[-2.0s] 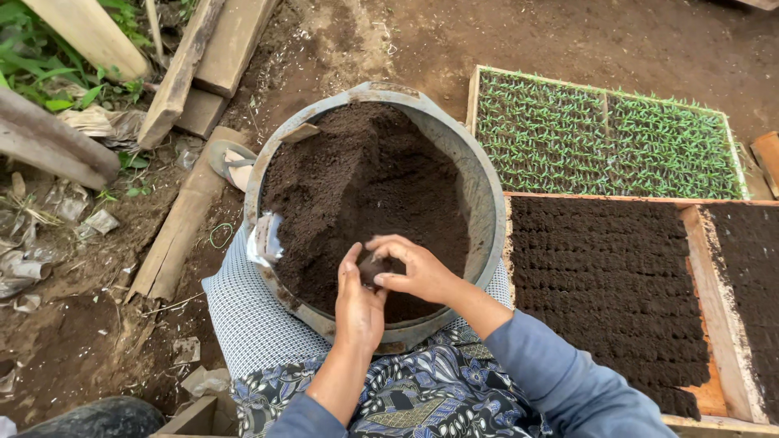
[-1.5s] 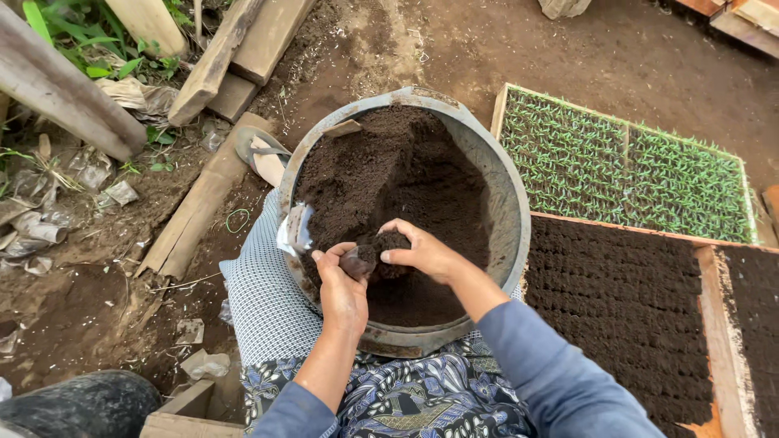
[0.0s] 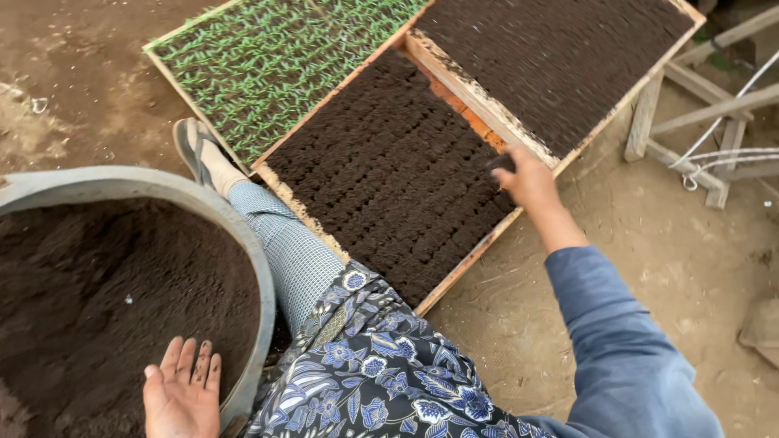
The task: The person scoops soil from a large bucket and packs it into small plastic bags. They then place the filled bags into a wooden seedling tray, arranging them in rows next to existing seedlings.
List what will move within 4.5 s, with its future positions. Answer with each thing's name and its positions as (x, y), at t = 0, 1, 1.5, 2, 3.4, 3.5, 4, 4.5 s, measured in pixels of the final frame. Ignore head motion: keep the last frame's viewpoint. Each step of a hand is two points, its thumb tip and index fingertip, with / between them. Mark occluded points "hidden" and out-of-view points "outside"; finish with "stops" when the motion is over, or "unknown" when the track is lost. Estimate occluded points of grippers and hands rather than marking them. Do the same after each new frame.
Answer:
small plastic seedling bag: hidden hidden hidden outside outside outside (53, 437) (115, 425)
left hand: (145, 365)/(179, 342) (157, 412)/(153, 385) outside outside outside outside outside outside/(105, 423)
right hand: (495, 173)/(504, 150) (510, 168)/(516, 175) (248, 318)/(231, 314) (195, 378)/(198, 364) (89, 425)/(100, 425) (84, 427)/(96, 425) (155, 279)/(148, 265) (94, 295)/(84, 322)

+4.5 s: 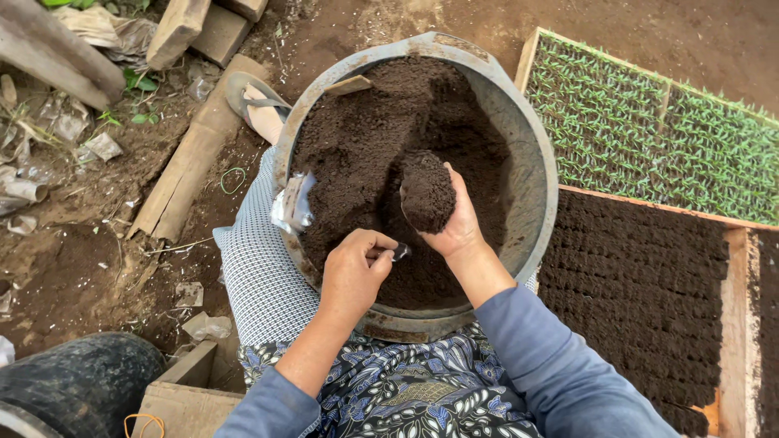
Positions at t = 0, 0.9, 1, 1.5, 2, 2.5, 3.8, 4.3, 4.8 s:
small plastic seedling bag: (397, 252) (418, 253) (414, 249) (378, 247) (367, 234) (399, 237) (689, 409) hidden hidden
left hand: (384, 249)/(391, 243) (432, 251)/(423, 235) (419, 246)/(409, 220) (349, 232)/(369, 221) (318, 223)/(365, 216) (344, 226)/(390, 209) (398, 244)/(398, 240) (417, 249)/(403, 246) (316, 220)/(313, 218)
right hand: (448, 163)/(422, 168) (438, 270)/(436, 245) (429, 262)/(431, 252) (426, 238)/(429, 192) (395, 240)/(384, 207) (420, 230)/(421, 208) (690, 416)/(696, 398) (697, 389)/(681, 397) (566, 250)/(567, 225)

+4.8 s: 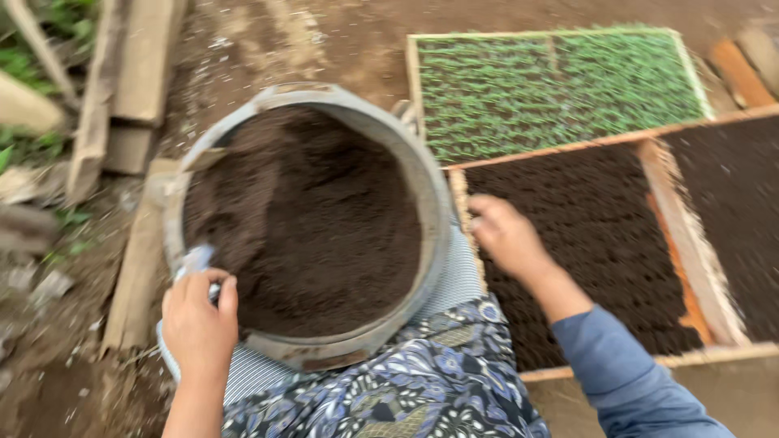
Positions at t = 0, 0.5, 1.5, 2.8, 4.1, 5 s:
small plastic seedling bag: hidden (206, 253) (323, 264) (326, 255) (302, 247) (322, 231)
left hand: (228, 281)/(223, 281) (212, 268)/(195, 273) (305, 258)/(305, 267) (336, 281)/(298, 227) (295, 251)/(301, 240) (289, 227)/(286, 211)
right hand: (477, 226)/(471, 203) (265, 329)/(251, 300) (315, 281)/(307, 255) (339, 261)/(348, 260) (333, 174)/(313, 180) (324, 242)/(328, 226)

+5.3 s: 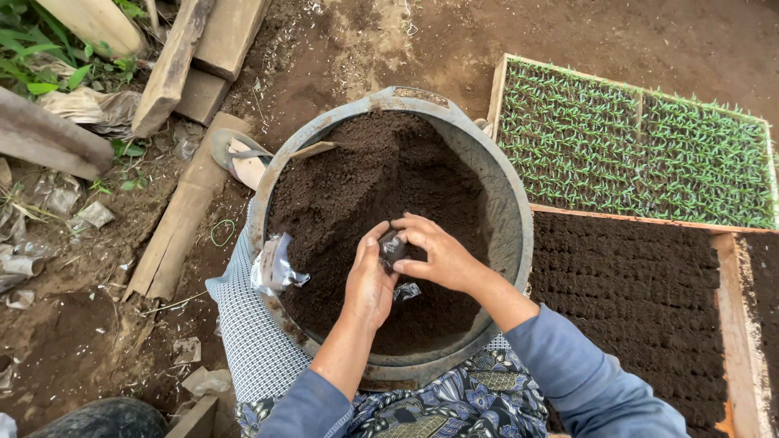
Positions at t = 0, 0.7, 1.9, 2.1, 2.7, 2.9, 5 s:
small plastic seedling bag: (392, 249) (400, 256) (380, 241) (385, 239) (354, 249) (358, 248) hidden
left hand: (368, 238)/(382, 224) (393, 243)/(406, 240) (338, 229)/(375, 225) (345, 226)/(379, 219) (314, 242)/(348, 230) (316, 236)/(354, 230) unknown
right hand: (396, 270)/(401, 247) (398, 278)/(403, 266) (404, 241)/(389, 218) (405, 232)/(395, 224) (379, 238)/(382, 213) (379, 248)/(367, 220) (693, 239)/(688, 239)

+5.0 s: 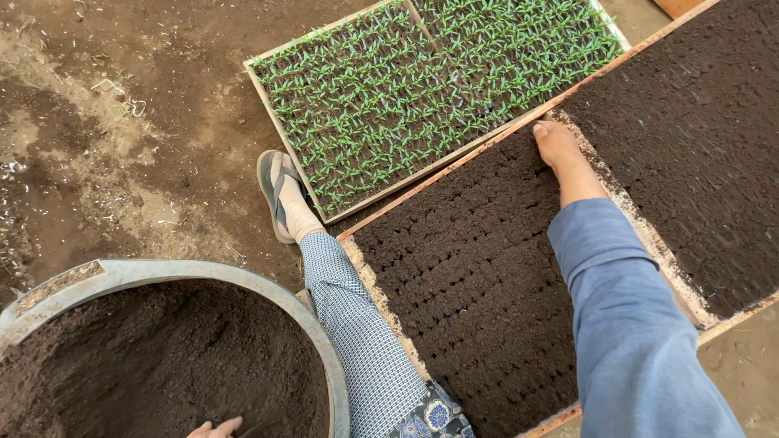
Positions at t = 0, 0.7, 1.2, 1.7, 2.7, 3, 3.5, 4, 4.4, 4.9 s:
small plastic seedling bag: hidden (264, 410) (271, 392) (260, 407) outside outside outside outside outside outside
right hand: (535, 125)/(534, 123) (524, 133)/(525, 134) (516, 136)/(512, 147) (393, 226)/(381, 204) outside/(155, 425) (152, 369)/(167, 343) (147, 349)/(136, 376) outside (199, 434)/(182, 395) outside

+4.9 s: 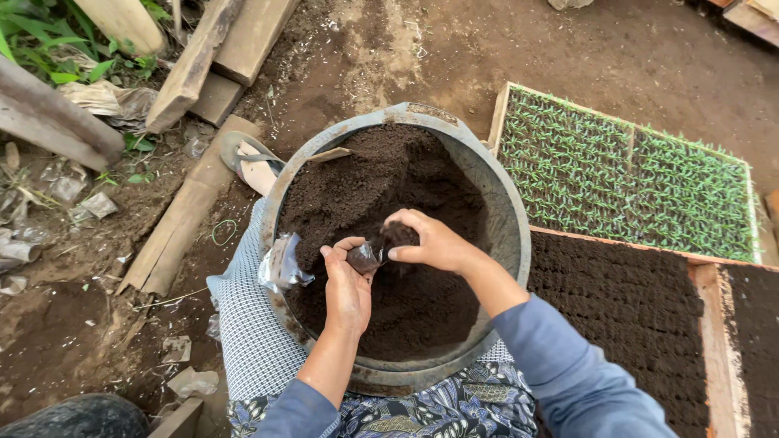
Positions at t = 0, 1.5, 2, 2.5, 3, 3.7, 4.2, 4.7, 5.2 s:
small plastic seedling bag: (364, 257) (701, 278) hidden hidden hidden hidden hidden hidden hidden
small plastic seedling bag: hidden hidden hidden hidden (288, 245) (357, 278) (382, 269) (370, 262) (383, 277)
left hand: (322, 249)/(362, 241) (433, 257)/(427, 267) unknown
right hand: (385, 255)/(382, 225) (696, 279)/(712, 282) (677, 272)/(668, 270) (644, 251)/(659, 241) (407, 281)/(398, 265) (366, 277)/(356, 252) (388, 273)/(393, 271) (444, 240)/(442, 230) (428, 201)/(399, 203)

